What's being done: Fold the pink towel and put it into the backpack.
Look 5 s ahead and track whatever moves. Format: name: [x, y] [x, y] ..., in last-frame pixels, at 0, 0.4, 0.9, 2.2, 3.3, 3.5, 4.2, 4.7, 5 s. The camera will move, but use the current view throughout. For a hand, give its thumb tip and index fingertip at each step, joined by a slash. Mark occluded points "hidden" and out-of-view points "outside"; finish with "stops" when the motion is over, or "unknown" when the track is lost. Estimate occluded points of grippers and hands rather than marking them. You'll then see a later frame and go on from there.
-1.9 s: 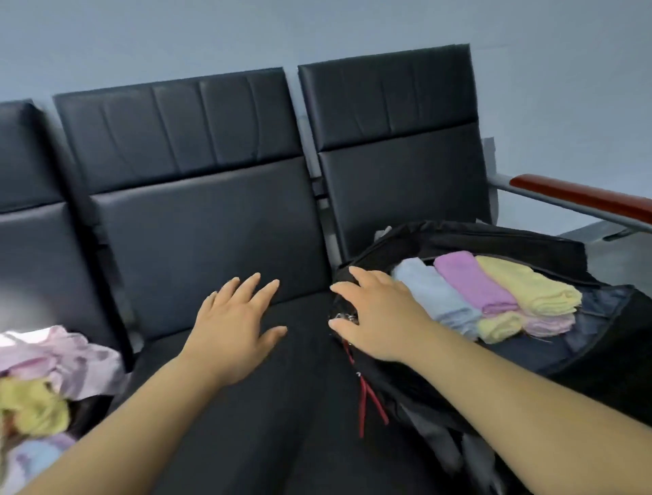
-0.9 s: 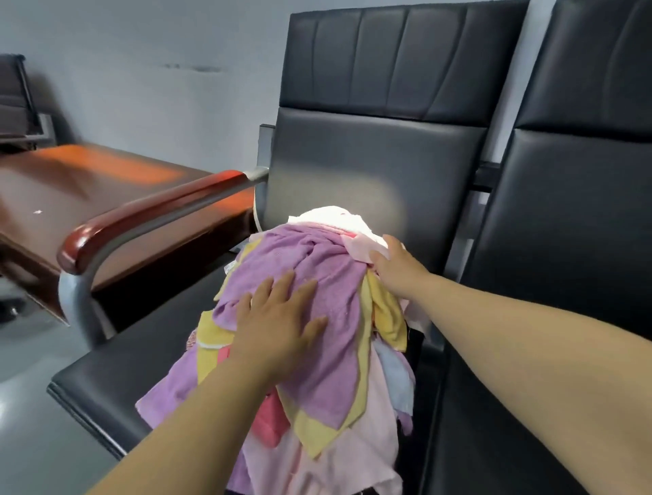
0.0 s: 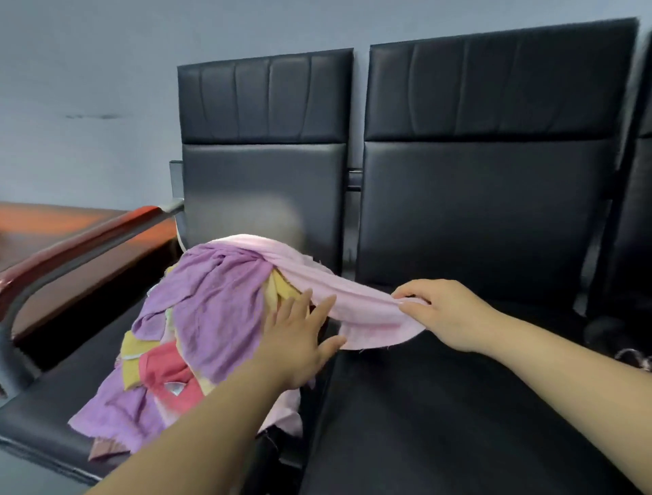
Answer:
light pink towel: [341, 301] [408, 381] [403, 387] [453, 363] [457, 351] [461, 372] [467, 363] [466, 371] [453, 361]
left hand: [342, 336]/[330, 295] [458, 448]/[458, 398] [458, 476]/[459, 464] [467, 315]/[487, 320] [486, 319]/[493, 313] [510, 365]/[516, 353] [502, 383]/[510, 367] [510, 364]/[520, 357] [457, 308]/[486, 323]
right hand: [404, 301]/[390, 298] [563, 438]/[554, 435] [531, 476]/[506, 463] [568, 391]/[560, 376] [572, 380]/[568, 372] [563, 382]/[553, 383] [581, 344]/[569, 349] [569, 368]/[553, 374] [563, 401]/[561, 386]

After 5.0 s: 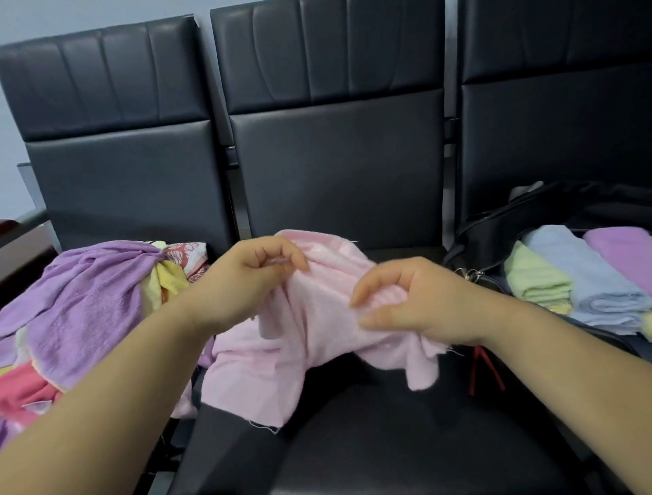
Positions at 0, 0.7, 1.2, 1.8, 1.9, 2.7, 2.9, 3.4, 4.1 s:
light pink towel: [321, 311] [321, 326] [325, 332] [334, 304] [341, 293] [299, 162] [316, 270] [344, 361] [349, 403]
left hand: [287, 262]/[304, 269] [287, 261]/[306, 266] [278, 278]/[293, 285] [238, 228]/[262, 210] [237, 202]/[266, 189] [229, 144]/[242, 130] [249, 279]/[270, 265] [277, 351]/[288, 342] [283, 385]/[294, 373]
right hand: [358, 321]/[352, 309] [372, 345]/[354, 345] [374, 334]/[371, 324] [407, 229]/[388, 220] [395, 197]/[374, 196] [373, 130]/[350, 130] [388, 266]/[372, 260] [390, 338]/[376, 327] [402, 378]/[394, 366]

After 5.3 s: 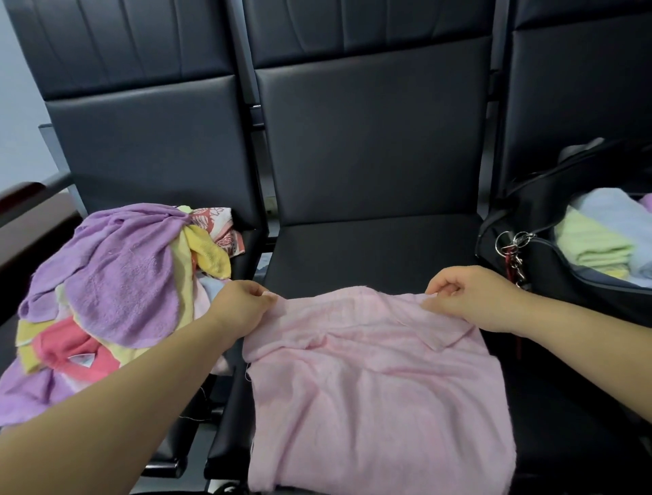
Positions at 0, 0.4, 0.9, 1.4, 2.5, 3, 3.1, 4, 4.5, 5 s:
light pink towel: [375, 388] [377, 386] [377, 385] [377, 387] [376, 384] [369, 377] [368, 376] [354, 190] [368, 340] [362, 320]
left hand: [272, 294]/[274, 303] [273, 304]/[279, 306] [277, 303]/[278, 306] [273, 305]/[274, 307] [266, 300]/[262, 304] [242, 273]/[244, 273] [240, 277]/[247, 275] [217, 197]/[226, 191] [250, 315]/[257, 313] [288, 286]/[290, 280]
right hand: [422, 310]/[428, 302] [434, 341]/[417, 329] [445, 287]/[438, 283] [449, 293]/[447, 286] [455, 297]/[439, 294] [458, 270]/[452, 265] [458, 268]/[453, 262] [478, 166]/[468, 160] [469, 297]/[458, 290] [426, 269]/[419, 260]

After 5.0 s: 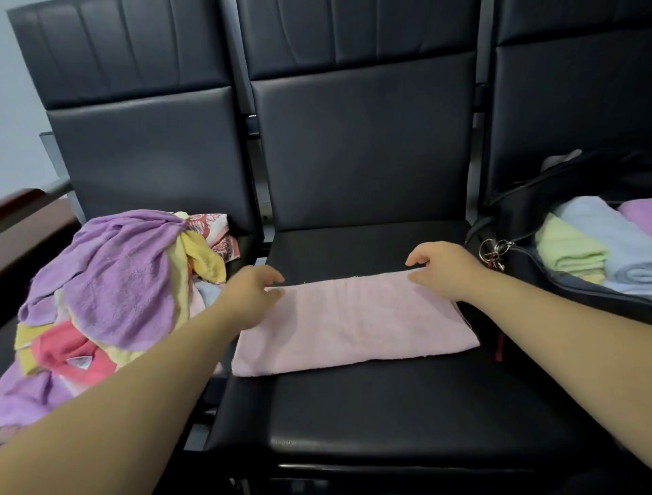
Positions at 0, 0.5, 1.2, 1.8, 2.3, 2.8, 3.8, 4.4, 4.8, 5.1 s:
light pink towel: [351, 322] [375, 327] [392, 321] [404, 359] [390, 361] [387, 359] [389, 360] [391, 348] [393, 338] [394, 334]
left hand: [280, 290]/[283, 284] [360, 325]/[354, 314] [374, 407]/[394, 383] [337, 340]/[341, 333] [333, 298]/[339, 297] [338, 300]/[337, 289] [352, 404]/[364, 356] [342, 328]/[347, 319] [348, 309]/[349, 301] [355, 312]/[354, 305]
right hand: [413, 274]/[407, 265] [420, 331]/[412, 322] [438, 400]/[420, 361] [446, 345]/[444, 330] [426, 301]/[417, 292] [415, 303]/[419, 298] [422, 370]/[403, 355] [430, 347]/[420, 328] [431, 324]/[421, 316] [428, 321]/[409, 305]

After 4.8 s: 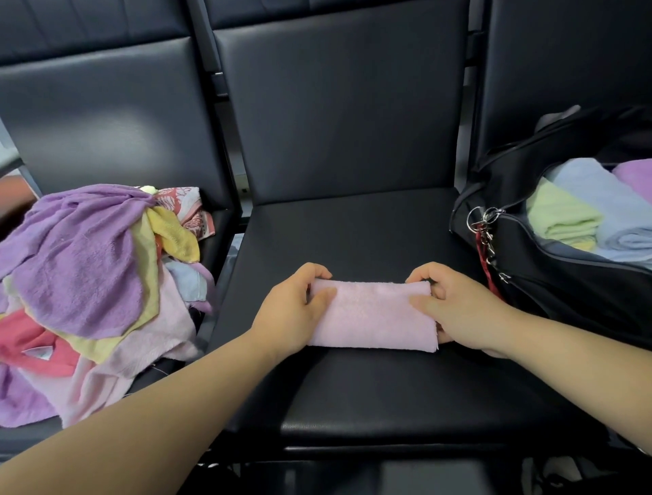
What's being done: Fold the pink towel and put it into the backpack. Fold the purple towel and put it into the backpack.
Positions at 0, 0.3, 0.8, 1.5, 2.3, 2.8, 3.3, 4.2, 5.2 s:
light pink towel: [373, 316] [374, 314] [378, 332] [465, 266] [571, 162] [518, 199] [534, 202] [559, 197] [559, 197]
purple towel: [73, 257] [73, 257] [73, 257] [73, 257] [73, 257] [73, 257] [73, 257] [73, 257] [103, 240]
left hand: [328, 287]/[329, 278] [335, 289]/[334, 281] [336, 322]/[346, 295] [410, 238]/[433, 208] [510, 138]/[524, 117] [506, 118]/[526, 84] [507, 137]/[525, 111] [136, 269]/[134, 229] [55, 262]/[43, 239]
right hand: [415, 300]/[405, 291] [412, 296]/[393, 280] [387, 324]/[375, 319] [472, 264]/[469, 245] [583, 161]/[594, 128] [524, 188]/[529, 165] [527, 187]/[534, 160] [220, 255]/[219, 229] [96, 224]/[89, 213]

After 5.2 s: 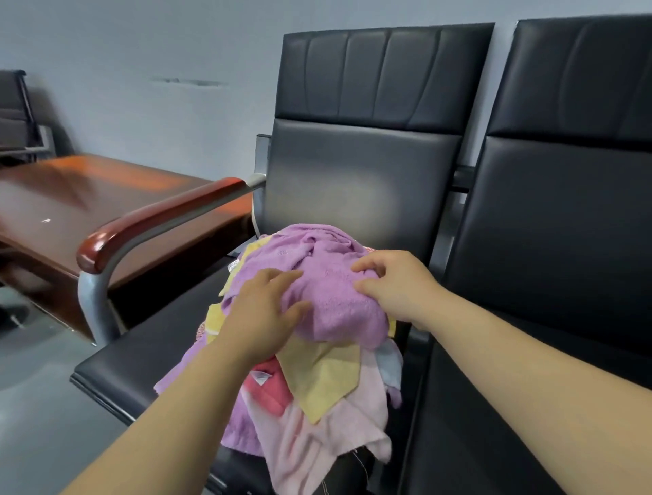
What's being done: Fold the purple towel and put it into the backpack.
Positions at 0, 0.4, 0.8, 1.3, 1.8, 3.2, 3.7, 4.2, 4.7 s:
purple towel: [316, 281] [421, 336] [461, 396] [447, 396] [451, 391] [454, 405] [539, 441] [532, 443] [536, 450]
left hand: [310, 303]/[300, 274] [444, 390]/[432, 342] outside/[553, 465] outside [634, 472]/outside outside outside outside outside
right hand: [358, 284]/[352, 269] [545, 359]/[525, 339] outside outside outside outside outside outside outside

